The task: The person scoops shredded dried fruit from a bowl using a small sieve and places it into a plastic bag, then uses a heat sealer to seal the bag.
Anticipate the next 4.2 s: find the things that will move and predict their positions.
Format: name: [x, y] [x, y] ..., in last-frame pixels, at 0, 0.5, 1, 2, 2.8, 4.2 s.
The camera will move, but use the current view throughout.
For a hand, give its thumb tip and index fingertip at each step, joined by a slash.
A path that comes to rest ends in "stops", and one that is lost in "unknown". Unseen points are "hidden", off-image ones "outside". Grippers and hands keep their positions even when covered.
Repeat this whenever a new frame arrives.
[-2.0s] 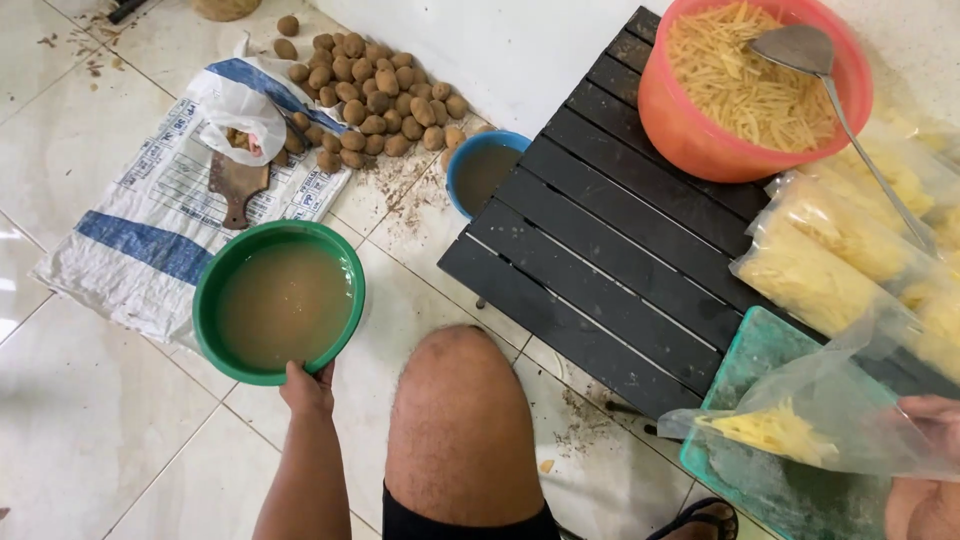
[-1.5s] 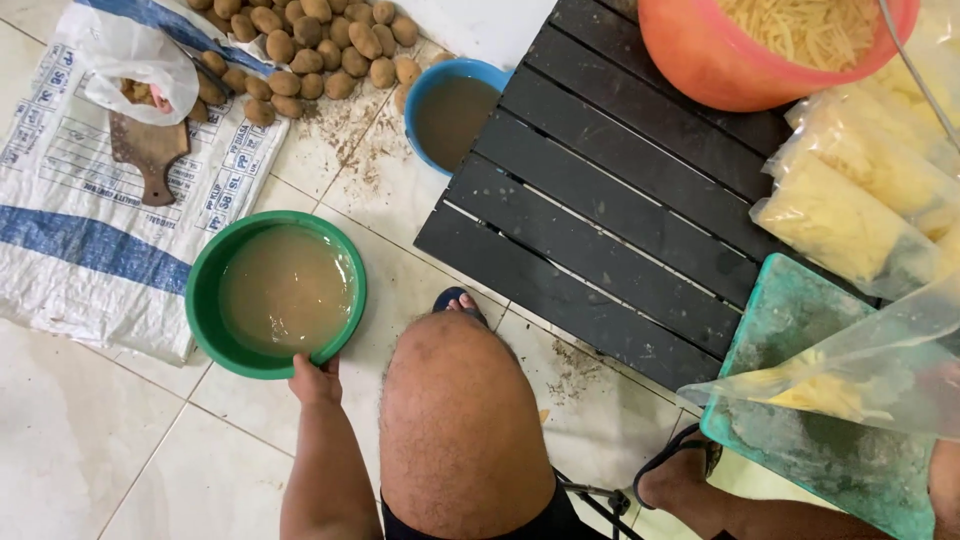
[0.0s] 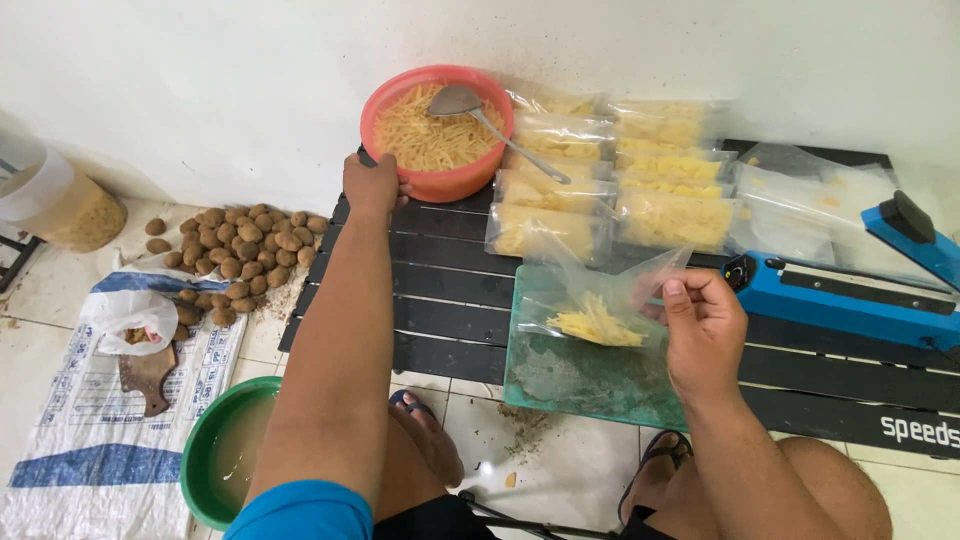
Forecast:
red bowl of yellow shreds: [437, 132] [426, 153] [406, 181] [402, 244] [387, 246] [387, 246]
clear plastic bag with a few shreds: [597, 303] [596, 302] [591, 304] [598, 317] [561, 326] [432, 319]
left hand: [385, 157]/[357, 159] [386, 182]/[369, 181] [366, 221]/[347, 214] [377, 298]/[339, 285] [503, 336]/[516, 309] [379, 320]/[394, 309]
right hand: [670, 277]/[661, 278] [662, 277]/[650, 279] [649, 283]/[639, 283] [651, 298]/[640, 300] [637, 322]/[636, 330] [521, 246]/[490, 215]

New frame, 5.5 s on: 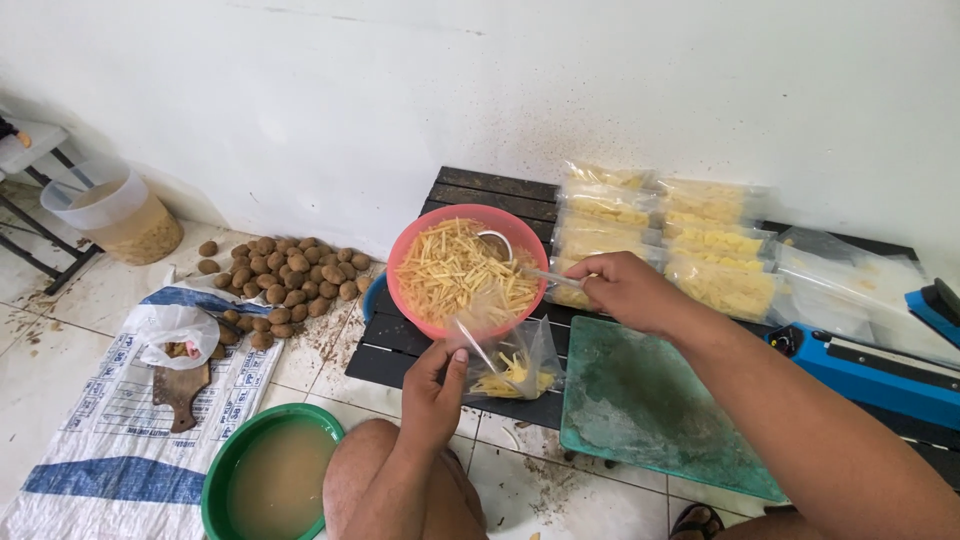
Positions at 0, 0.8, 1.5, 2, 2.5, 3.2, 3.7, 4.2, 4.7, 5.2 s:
metal sieve ladle: [521, 264] [506, 279] [509, 282] [524, 269] [528, 274] [515, 290] [522, 271] [528, 258] [515, 273] [510, 265]
right hand: [589, 286]/[567, 285] [568, 309]/[543, 303] [569, 315]/[546, 303] [598, 300]/[575, 289] [594, 306]/[574, 299] [576, 318]/[557, 311] [601, 306]/[574, 292] [607, 290]/[585, 278] [602, 307]/[580, 295] [604, 312]/[580, 299]

